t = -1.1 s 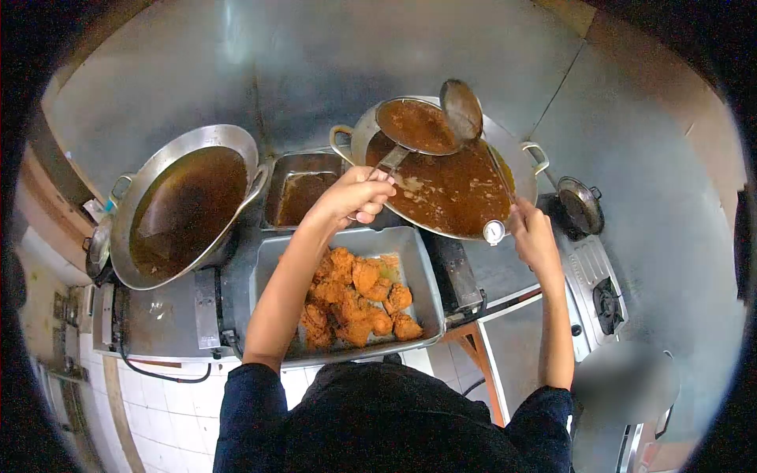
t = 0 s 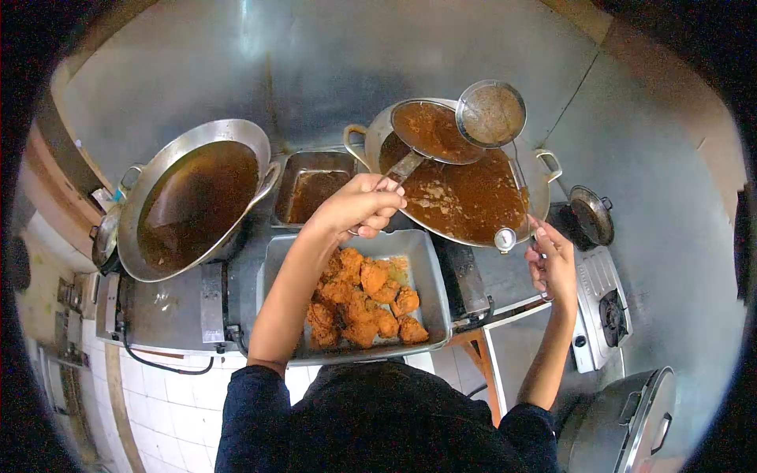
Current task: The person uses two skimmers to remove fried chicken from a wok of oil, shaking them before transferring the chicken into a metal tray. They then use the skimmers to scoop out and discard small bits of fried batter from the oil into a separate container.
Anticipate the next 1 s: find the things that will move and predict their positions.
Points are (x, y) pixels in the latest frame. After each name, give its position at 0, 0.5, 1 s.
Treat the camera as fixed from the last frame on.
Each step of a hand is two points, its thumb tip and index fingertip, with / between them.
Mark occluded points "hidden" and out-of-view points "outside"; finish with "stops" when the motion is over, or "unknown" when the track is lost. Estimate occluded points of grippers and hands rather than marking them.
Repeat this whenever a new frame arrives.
large mesh skimmer with flat handle: (431, 136) (434, 142) (405, 115)
small round skimmer with wire handle: (493, 118) (497, 136) (525, 117)
left hand: (404, 203)/(392, 201) (407, 212)/(394, 207) (369, 187)/(350, 193)
right hand: (542, 229)/(531, 218) (544, 243)/(537, 232) (559, 240)/(551, 228)

